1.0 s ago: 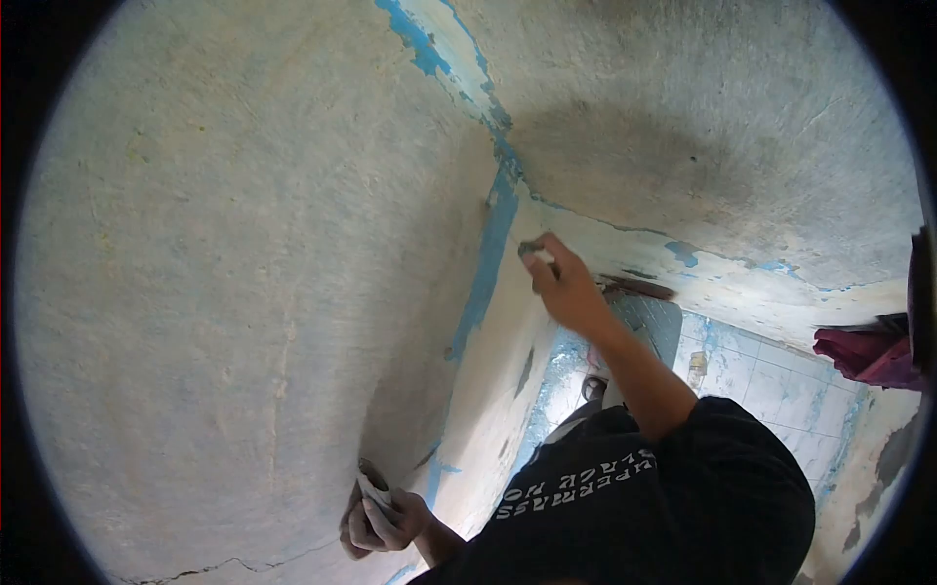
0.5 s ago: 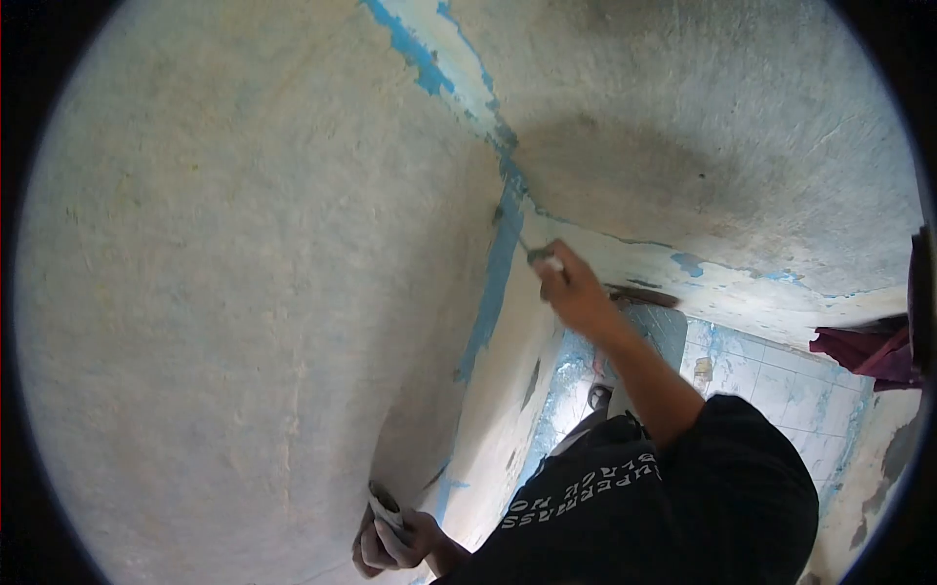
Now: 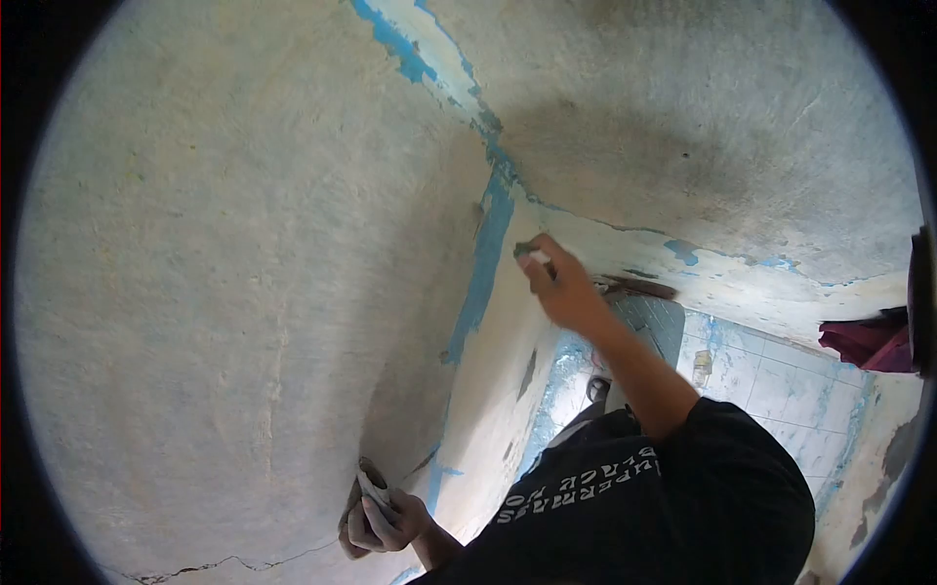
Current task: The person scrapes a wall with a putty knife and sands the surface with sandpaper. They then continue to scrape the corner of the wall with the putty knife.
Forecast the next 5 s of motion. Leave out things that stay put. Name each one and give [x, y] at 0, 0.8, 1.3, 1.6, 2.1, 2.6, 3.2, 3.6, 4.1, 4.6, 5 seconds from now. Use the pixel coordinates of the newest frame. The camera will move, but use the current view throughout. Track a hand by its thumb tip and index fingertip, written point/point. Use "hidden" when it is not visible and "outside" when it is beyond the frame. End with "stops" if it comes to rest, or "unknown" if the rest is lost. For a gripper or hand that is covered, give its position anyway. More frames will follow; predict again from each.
green-handled putty knife: [523, 249] [522, 250] [525, 208] [522, 209] [519, 226] [522, 217] [523, 223] [523, 230] [517, 247] [525, 209] [517, 262]
folded gray sandpaper: [375, 491] [378, 492] [381, 493] [379, 493] [381, 489] [382, 489] [379, 488] [383, 490] [378, 485] [374, 487] [390, 447]
left hand: [384, 486]/[362, 497] [377, 497]/[370, 500] [381, 494]/[370, 503] [375, 493]/[366, 501] [376, 492]/[371, 496] [377, 499]/[372, 500] [375, 493]/[368, 497] [376, 493]/[369, 498] [373, 489]/[367, 495] [378, 482]/[365, 494] [388, 449]/[377, 457]
right hand: [527, 257]/[529, 256] [522, 262]/[524, 257] [527, 224]/[530, 224] [518, 228]/[523, 227] [520, 241]/[520, 244] [521, 241]/[523, 241] [520, 234]/[525, 237] [521, 232]/[526, 230] [516, 251]/[520, 244] [520, 221]/[527, 216] [520, 276]/[524, 267]

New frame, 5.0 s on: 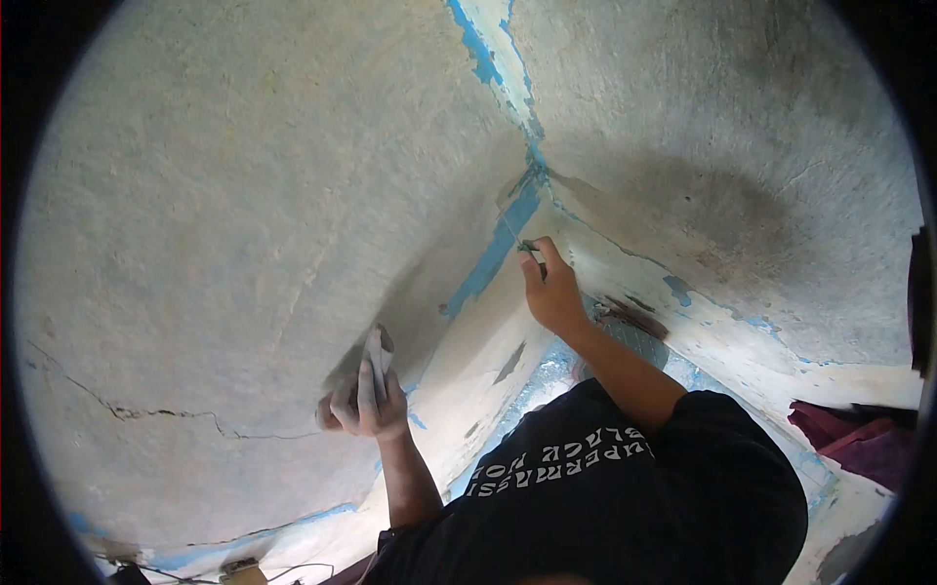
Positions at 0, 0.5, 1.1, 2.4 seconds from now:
green-handled putty knife: [526, 246] [572, 302] [617, 300] [518, 267]
folded gray sandpaper: [378, 363] [439, 329] [483, 229] [384, 339]
left hand: [374, 366]/[365, 366] [436, 339]/[438, 329] [500, 249]/[505, 228] [381, 341]/[384, 340]
right hand: [524, 257]/[530, 252] [573, 314]/[577, 301] [616, 313]/[618, 303] [524, 281]/[524, 261]

